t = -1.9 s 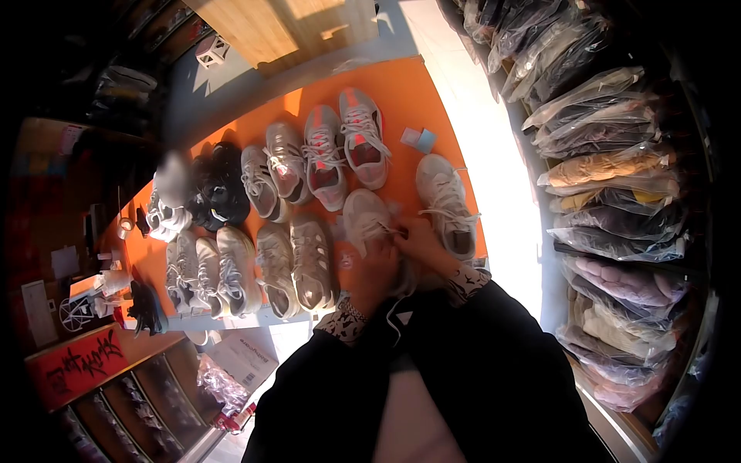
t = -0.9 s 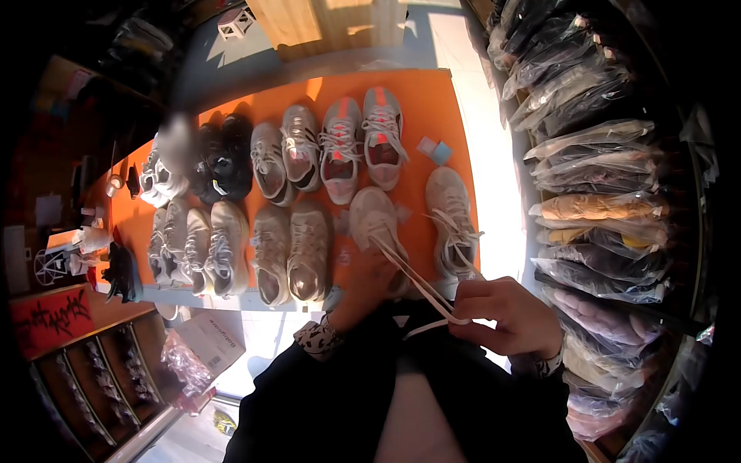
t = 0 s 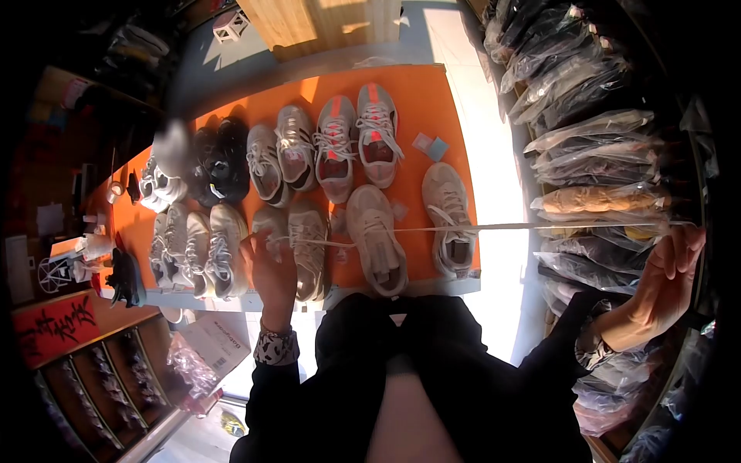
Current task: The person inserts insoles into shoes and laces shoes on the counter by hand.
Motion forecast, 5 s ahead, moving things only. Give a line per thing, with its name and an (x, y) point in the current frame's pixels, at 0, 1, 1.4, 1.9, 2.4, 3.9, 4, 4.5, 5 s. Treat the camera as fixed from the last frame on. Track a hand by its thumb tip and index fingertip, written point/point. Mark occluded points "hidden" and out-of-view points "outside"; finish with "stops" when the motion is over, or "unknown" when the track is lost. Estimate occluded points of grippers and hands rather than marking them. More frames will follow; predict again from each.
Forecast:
white shoelace: (417, 229) (390, 228) (388, 226) (388, 225) (390, 227) (353, 241) (355, 240) stops
left hand: (287, 244)/(277, 235) (388, 233)/(383, 229) (390, 234)/(387, 227) (387, 232)/(385, 226) (388, 232)/(384, 229) (366, 256)/(363, 248) (372, 253)/(368, 247) (370, 254)/(368, 245) (370, 258)/(367, 253)
right hand: (689, 242)/(691, 223) (395, 223)/(394, 225) (392, 225)/(389, 226) (391, 226)/(395, 225) (391, 234)/(392, 230) (383, 234)/(382, 228) (382, 234)/(381, 227) (380, 228)/(381, 223) (383, 236)/(386, 234)

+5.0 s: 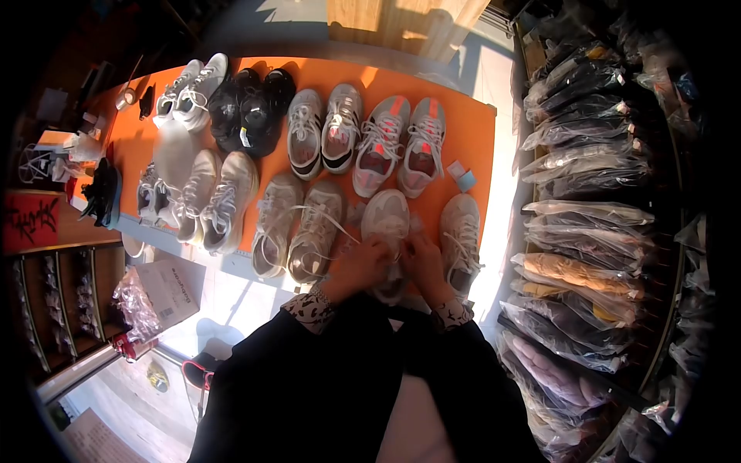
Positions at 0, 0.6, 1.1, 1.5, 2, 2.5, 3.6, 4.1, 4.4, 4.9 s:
white shoelace: (380, 237) (378, 238) (378, 237) (381, 234) (381, 238) (399, 260) (418, 244) (409, 241) (407, 237) (406, 236)
left hand: (385, 260)/(383, 254) (383, 248)/(377, 248) (381, 242)/(375, 240) (379, 236)/(376, 232) (380, 242)/(373, 238) (377, 247)/(369, 242) (426, 256)/(428, 244) (404, 245)/(403, 242) stops
right hand: (402, 244)/(406, 243) (392, 244)/(395, 228) (392, 242)/(396, 228) (392, 244)/(399, 231) (390, 252)/(384, 244) (439, 267)/(431, 267) (429, 265)/(440, 217) (428, 250)/(425, 247) (420, 246)/(419, 246) (417, 246)/(417, 243)

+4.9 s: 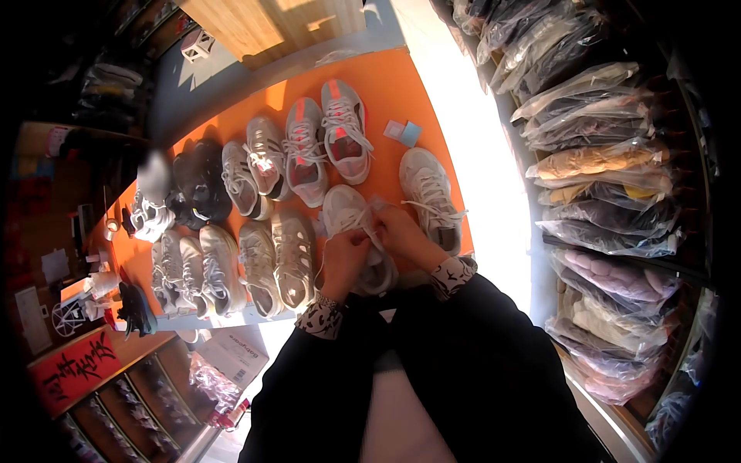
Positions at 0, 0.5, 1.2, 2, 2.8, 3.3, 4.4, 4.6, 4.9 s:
white shoelace: (364, 225) (364, 224) (365, 226) (365, 228) (363, 233) (339, 278) (348, 239) (351, 237) (325, 251)
white sneaker: (358, 237) (358, 237) (359, 238) (357, 237) (348, 239) (350, 241) (341, 243) stops
left hand: (368, 239)/(364, 236) (368, 237)/(364, 235) (367, 243)/(363, 238) (370, 240)/(367, 235) (362, 247)/(357, 244) (271, 370)/(275, 371) (340, 268)/(324, 252) (345, 266)/(331, 257) (240, 299)/(258, 310)
right hand: (380, 228)/(378, 225) (376, 233)/(375, 228) (376, 233)/(375, 225) (374, 236)/(378, 232) (375, 244)/(378, 237) (376, 241)/(383, 241) (362, 246)/(361, 241) (366, 236)/(364, 233) (402, 199)/(404, 196)

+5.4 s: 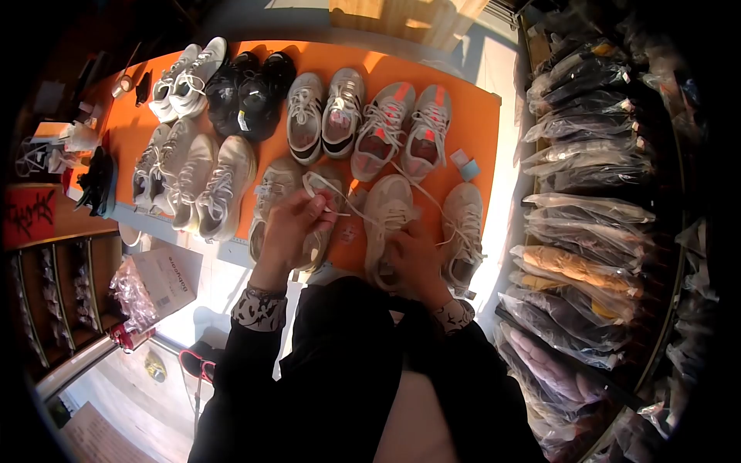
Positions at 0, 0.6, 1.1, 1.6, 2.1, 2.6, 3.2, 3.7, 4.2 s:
white shoelace: (373, 220) (384, 222) (384, 222) (402, 239) (437, 249) (440, 283) (403, 234) (398, 227) (400, 226)
left hand: (314, 195)/(322, 197) (372, 235)/(372, 226) (375, 234)/(369, 225) (375, 241)/(365, 232) (377, 243)/(366, 234) (380, 242)/(374, 231) (401, 245)/(398, 242) (407, 259)/(402, 250) (407, 258)/(403, 249)
right hand: (394, 245)/(394, 239) (387, 241)/(388, 233) (387, 240)/(387, 233) (450, 252)/(450, 250) (572, 286)/(569, 277) (575, 384)/(569, 384) (416, 234)/(414, 224) (406, 234)/(404, 227) (406, 237)/(410, 234)

